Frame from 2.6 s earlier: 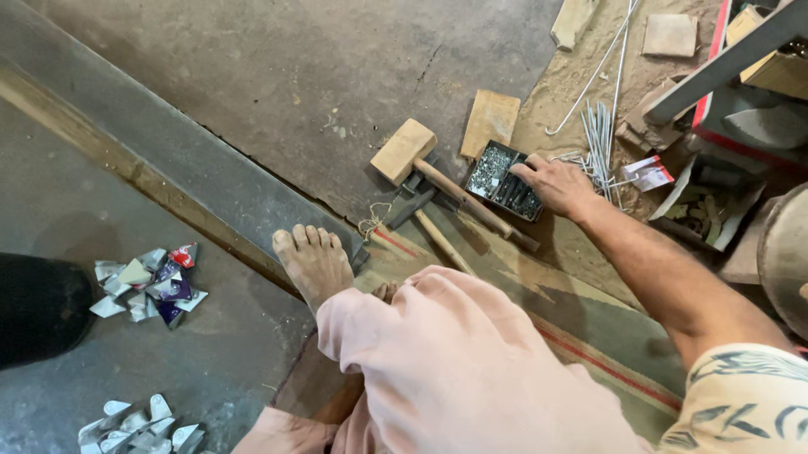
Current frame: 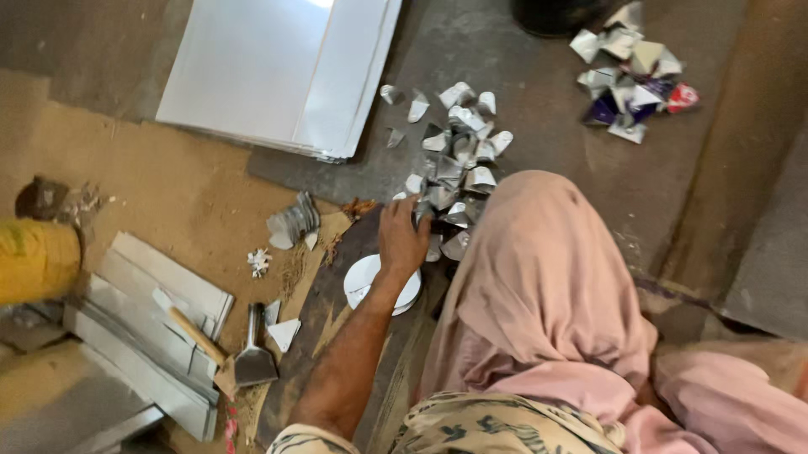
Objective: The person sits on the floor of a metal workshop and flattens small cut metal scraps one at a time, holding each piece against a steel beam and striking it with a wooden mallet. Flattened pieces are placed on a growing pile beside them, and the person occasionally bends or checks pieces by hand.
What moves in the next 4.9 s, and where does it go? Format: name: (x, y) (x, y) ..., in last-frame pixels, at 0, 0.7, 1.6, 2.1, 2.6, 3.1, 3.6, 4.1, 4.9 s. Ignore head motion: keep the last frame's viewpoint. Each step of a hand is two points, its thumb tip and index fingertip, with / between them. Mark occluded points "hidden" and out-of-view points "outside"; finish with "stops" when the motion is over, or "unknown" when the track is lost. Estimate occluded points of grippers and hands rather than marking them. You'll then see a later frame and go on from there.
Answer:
nested metal corner pieces: hidden (438, 168) (483, 214) (633, 324) (657, 331) (622, 333) (581, 303) (591, 297) (605, 289)
left hand: (424, 219)/(415, 196) (459, 171)/(436, 142) (471, 214)/(470, 199) (608, 321)/(623, 293) (621, 325)/(639, 304) (608, 355)/(636, 307) (588, 326)/(599, 289) (552, 200)/(552, 180) (549, 254)/(555, 240)
right hand: (797, 366)/(768, 377) (732, 320)/(714, 348) outside (655, 345)/(656, 324) (644, 344)/(661, 315) (606, 376)/(621, 341) (671, 380)/(671, 375) (709, 335)/(726, 332) (615, 287)/(616, 276)

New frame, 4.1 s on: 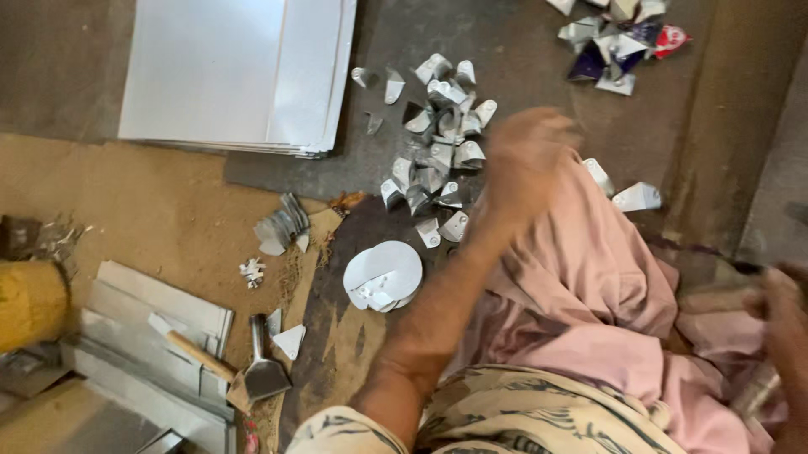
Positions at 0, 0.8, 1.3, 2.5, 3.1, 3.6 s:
nested metal corner pieces: (626, 248) (640, 237) hidden hidden hidden hidden
nested metal corner pieces: hidden (468, 153) (469, 149) (625, 231) hidden hidden
left hand: (569, 148)/(566, 125) (573, 208)/(578, 192) (469, 159)/(473, 148) (612, 235)/(624, 210) (455, 162)/(440, 158) (496, 224)/(506, 214)
right hand: (751, 269)/(767, 263) (652, 233)/(649, 221) (634, 210)/(625, 183) (658, 261)/(666, 231) (698, 250)/(707, 243) (638, 251)/(630, 232)

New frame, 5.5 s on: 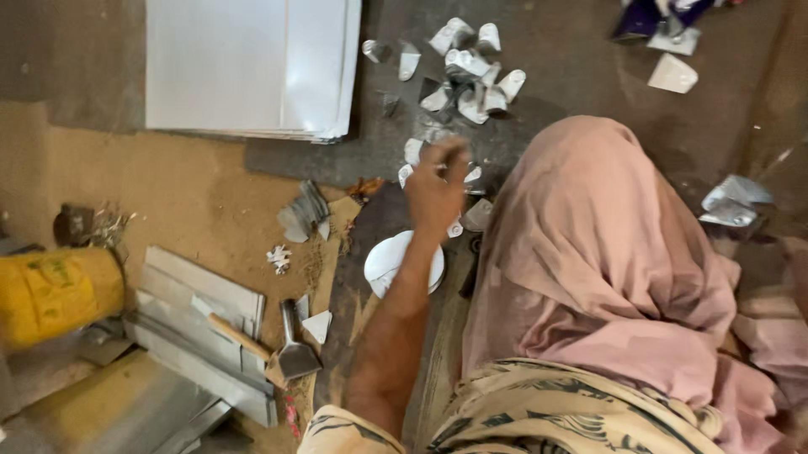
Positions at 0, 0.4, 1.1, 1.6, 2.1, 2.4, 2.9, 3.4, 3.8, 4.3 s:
nested metal corner pieces: (414, 154) (409, 151) (712, 307) (711, 340) (667, 340) (636, 313) (642, 316) (672, 307) (627, 285) hidden
left hand: (463, 155)/(457, 141) (422, 147)/(415, 139) (657, 314)/(689, 263) (671, 366)/(696, 298) (651, 361)/(663, 306) (635, 338)/(646, 287) (631, 336)/(646, 290) (655, 318)/(667, 275) (630, 265)/(658, 274) (437, 232)/(434, 220)

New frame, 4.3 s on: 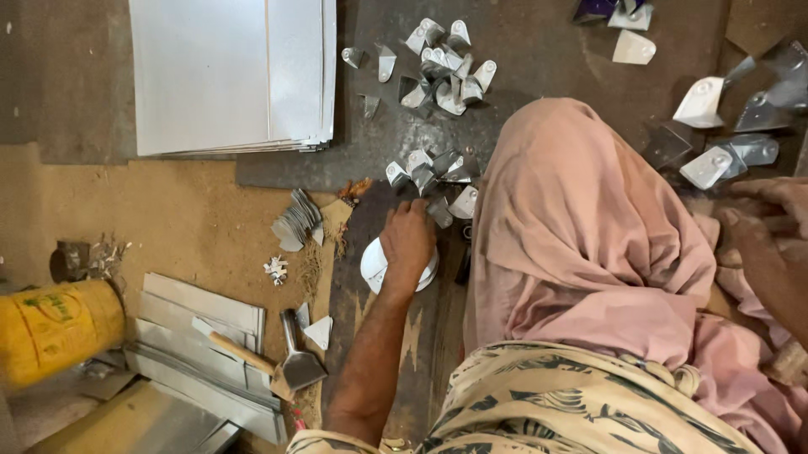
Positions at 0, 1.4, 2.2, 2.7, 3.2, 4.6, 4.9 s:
nested metal corner pieces: hidden hidden (625, 247) (619, 216) (602, 219) hidden hidden
nested metal corner pieces: hidden hidden hidden hidden hidden (583, 260) (616, 235)
left hand: (427, 216)/(423, 205) (420, 188)/(416, 180) (609, 268)/(621, 218) (591, 237)/(593, 199) (584, 243)/(601, 201) (548, 254)/(556, 229) (613, 263)/(621, 218)
right hand: (732, 213)/(743, 197) (699, 215)/(704, 200) (627, 283)/(636, 245) (712, 229)/(750, 196) (696, 237)/(700, 218) (616, 264)/(608, 243) (623, 285)/(629, 238)

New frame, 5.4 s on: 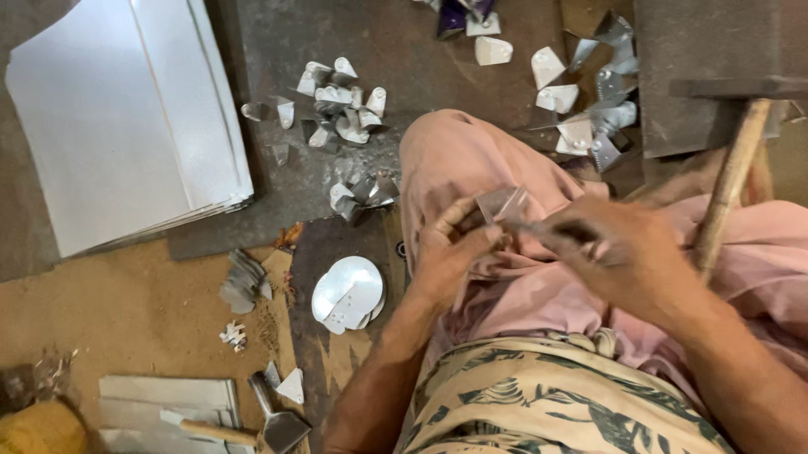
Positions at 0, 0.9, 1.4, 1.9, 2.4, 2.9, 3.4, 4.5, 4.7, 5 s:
nested metal corner pieces: hidden hidden (382, 189) (423, 138) (561, 97) hidden hidden hidden hidden hidden
nested metal corner pieces: hidden hidden hidden hidden (351, 151) (547, 234) (543, 225) hidden hidden hidden
nested metal corner pieces: hidden hidden hidden hidden hidden (338, 201) (338, 201) (337, 208) (409, 215) (466, 230)
left hand: (497, 232)/(494, 196) (372, 183)/(368, 176) (373, 188)/(370, 169) (387, 153)/(390, 129) (357, 160)/(341, 154) (542, 250)/(538, 240) (514, 242)/(527, 215) (352, 207)/(331, 188) (395, 221)/(390, 193) (589, 250)/(615, 204)
right hand: (556, 243)/(550, 218) (622, 169)/(634, 149) (661, 155)/(647, 168) (658, 150)/(653, 153) (663, 157)/(671, 144) (555, 267)/(543, 196) (550, 253)/(550, 201) (602, 183)/(609, 155) (590, 204)/(589, 168) (591, 227)/(587, 193)

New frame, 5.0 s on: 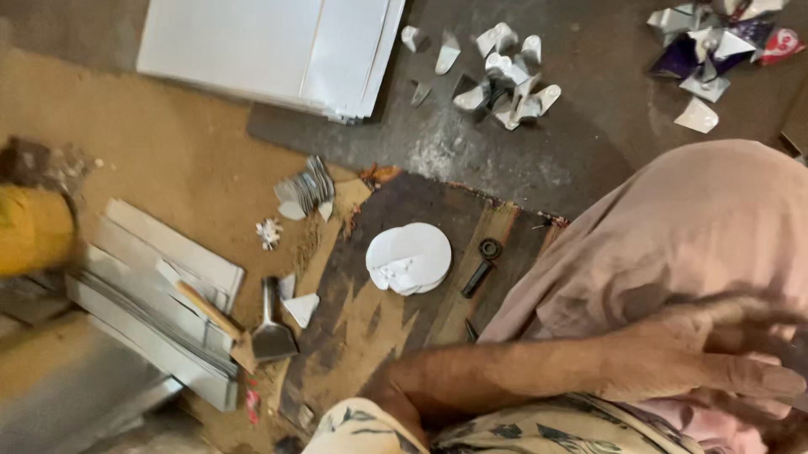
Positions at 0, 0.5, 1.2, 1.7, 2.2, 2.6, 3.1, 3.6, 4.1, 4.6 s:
nested metal corner pieces: (627, 287) (736, 380) (716, 384) (746, 360) (728, 334) (733, 336) (678, 284) (642, 284) (612, 234) (679, 240)
left hand: (748, 377)/(793, 346) (672, 379)/(702, 339) (685, 403)/(697, 352) (711, 382)/(717, 340) (702, 349)/(708, 316) (706, 355)/(707, 327) (664, 286)/(669, 289) (624, 276)/(629, 269) (595, 242)/(602, 231) (658, 250)/(664, 240)
right hand: (734, 348)/(748, 314) (779, 422)/(787, 404) (715, 388)/(718, 360) (733, 380)/(745, 346) (781, 348)/outside (718, 354)/(731, 322) outside outside outside outside

